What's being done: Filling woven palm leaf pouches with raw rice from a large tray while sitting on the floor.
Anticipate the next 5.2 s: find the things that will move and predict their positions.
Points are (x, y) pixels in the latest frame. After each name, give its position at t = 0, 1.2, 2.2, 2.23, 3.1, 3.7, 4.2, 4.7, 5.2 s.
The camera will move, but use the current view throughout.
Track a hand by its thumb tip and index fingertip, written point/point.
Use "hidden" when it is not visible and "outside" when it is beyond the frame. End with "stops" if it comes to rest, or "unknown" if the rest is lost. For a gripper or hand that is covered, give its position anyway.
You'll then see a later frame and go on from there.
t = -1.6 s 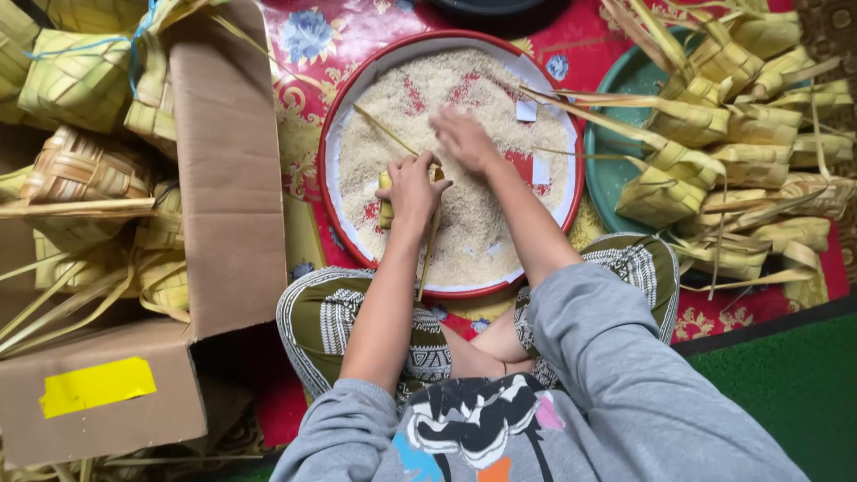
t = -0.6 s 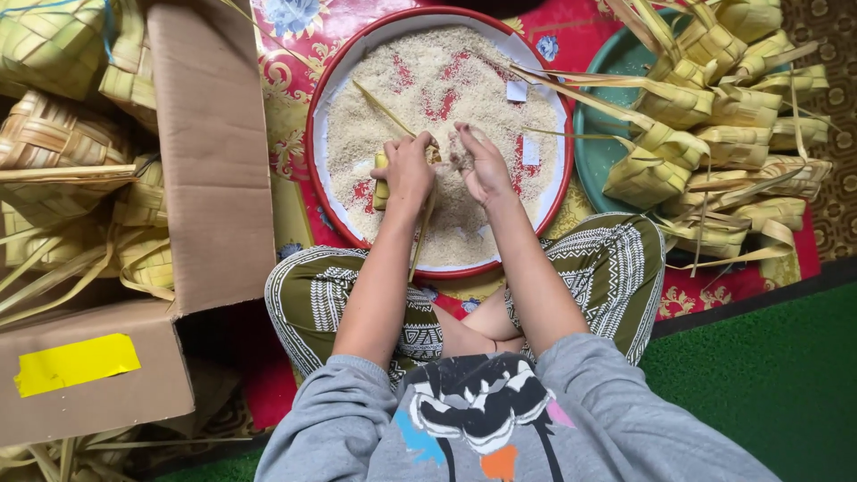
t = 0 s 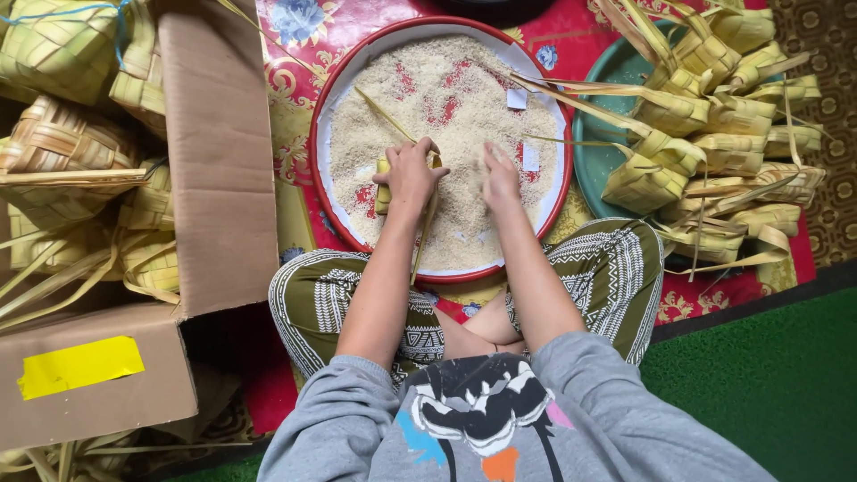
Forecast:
right hand: (486, 151)/(491, 142) (465, 124)/(452, 132) (463, 143)/(466, 136) (458, 151)/(466, 139) (463, 132)/(459, 124) (478, 165)/(479, 151) (464, 158)/(481, 138) (478, 153)/(480, 144) (443, 148)/(455, 124)

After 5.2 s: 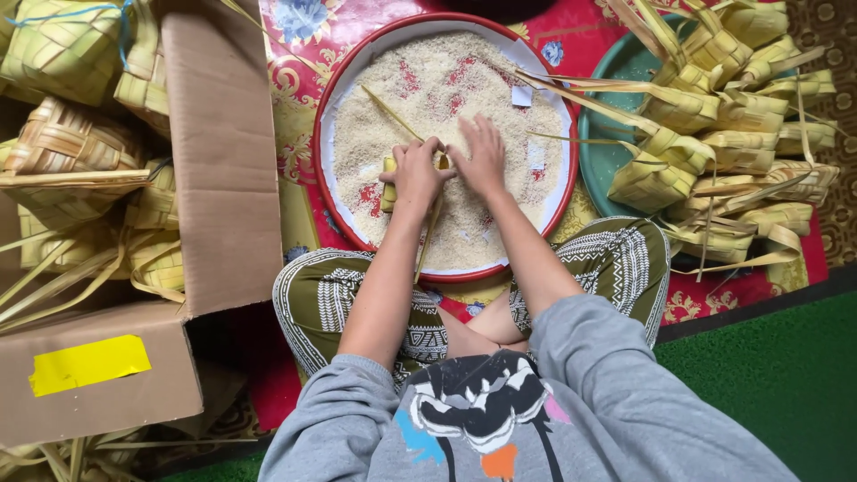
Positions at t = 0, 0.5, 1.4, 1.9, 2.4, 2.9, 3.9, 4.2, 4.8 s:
right hand: (446, 145)/(459, 121) (477, 130)/(467, 126) (477, 137)/(473, 128) (473, 151)/(477, 136) (467, 161)/(458, 146) (469, 157)/(478, 144) (466, 150)/(464, 136) (464, 136)/(462, 124) (451, 144)/(448, 128)

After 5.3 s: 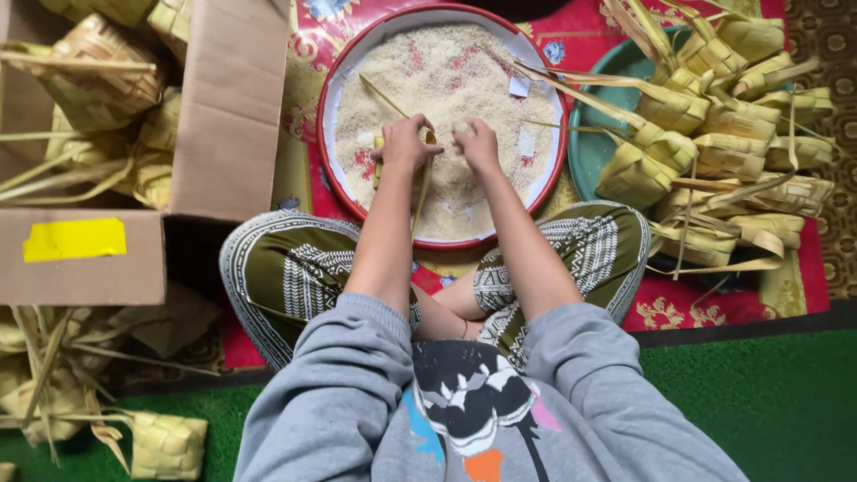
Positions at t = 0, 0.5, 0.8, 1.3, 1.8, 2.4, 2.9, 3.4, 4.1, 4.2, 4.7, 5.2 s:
woven palm leaf pouch: (394, 158) (386, 129) (404, 142) (407, 142) (398, 153) (402, 157) stops
left hand: (446, 153)/(434, 133) (444, 115)/(429, 100) (459, 132)/(447, 112) (455, 131)/(444, 111) (445, 142)/(436, 125) (450, 147)/(441, 131) (447, 150)/(438, 133) (449, 156)/(442, 137) (447, 149)/(438, 131) stops
right hand: (455, 134)/(457, 123) (444, 140)/(457, 119) (447, 169)/(446, 138) (443, 148)/(449, 128) (482, 109)/(473, 102) (468, 130)/(474, 115) (459, 151)/(463, 139) (472, 133)/(483, 135) (474, 124)/(476, 120) (448, 158)/(461, 129) (458, 120)/(457, 106) (467, 132)/(469, 114)

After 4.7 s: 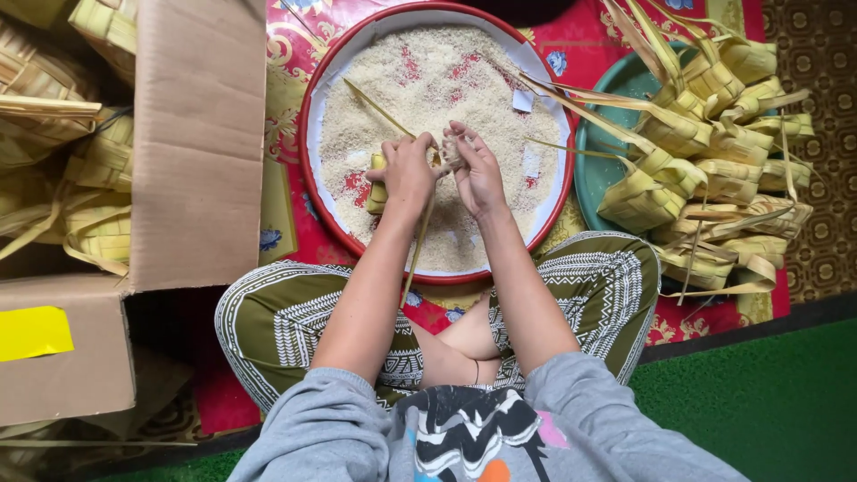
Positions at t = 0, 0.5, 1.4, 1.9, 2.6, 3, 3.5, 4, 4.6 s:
woven palm leaf pouch: (392, 182) (390, 182) (394, 182) (394, 181) (396, 181) (396, 172) stops
left hand: (442, 170)/(434, 152) (440, 174)/(431, 154) (441, 176)/(436, 156) (447, 177)/(439, 158) (448, 176)/(438, 156) (449, 169)/(439, 148) (453, 156)/(442, 136) (450, 151)/(441, 135) (451, 161)/(440, 142)
right hand: (459, 139)/(456, 123) (465, 150)/(467, 130) (480, 134)/(479, 123) (468, 156)/(473, 143) (477, 152)/(481, 143) (475, 98)/(490, 79) (457, 72)/(444, 56) (404, 112)/(390, 110) (476, 136)/(475, 131)

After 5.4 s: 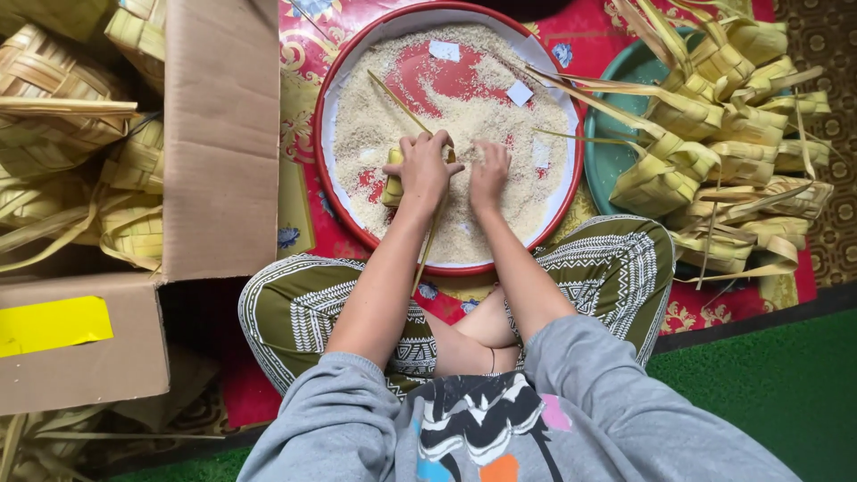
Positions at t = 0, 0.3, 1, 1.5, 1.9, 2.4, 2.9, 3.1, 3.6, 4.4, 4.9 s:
right hand: (477, 160)/(472, 141) (491, 123)/(484, 119) (486, 136)/(483, 128) (500, 124)/(489, 112) (481, 168)/(472, 145) (458, 152)/(471, 133) (501, 133)/(487, 125) (461, 163)/(467, 143) (476, 140)/(495, 126) (463, 159)/(464, 145) (466, 146)/(478, 125)

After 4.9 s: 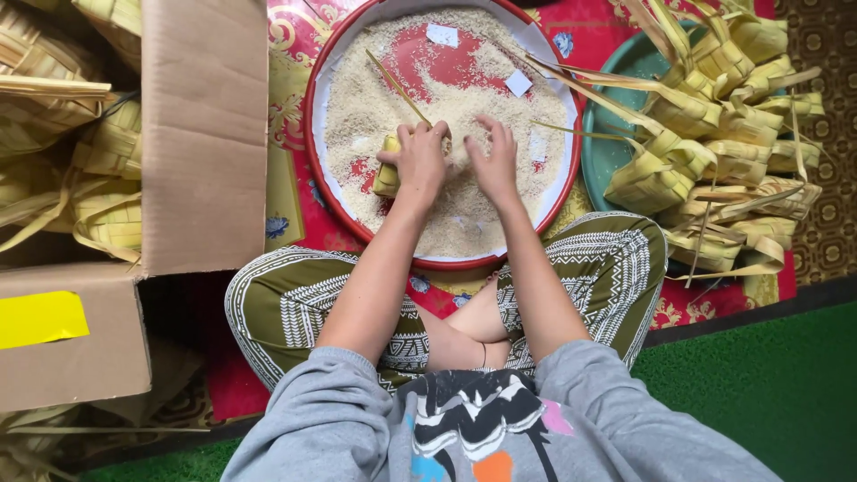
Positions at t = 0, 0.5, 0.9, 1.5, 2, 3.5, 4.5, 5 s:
right hand: (464, 136)/(476, 115) (480, 123)/(474, 120) (461, 137)/(473, 122) (479, 105)/(463, 101) (472, 153)/(477, 136) (453, 174)/(463, 145) (485, 123)/(488, 108) (462, 171)/(471, 153)

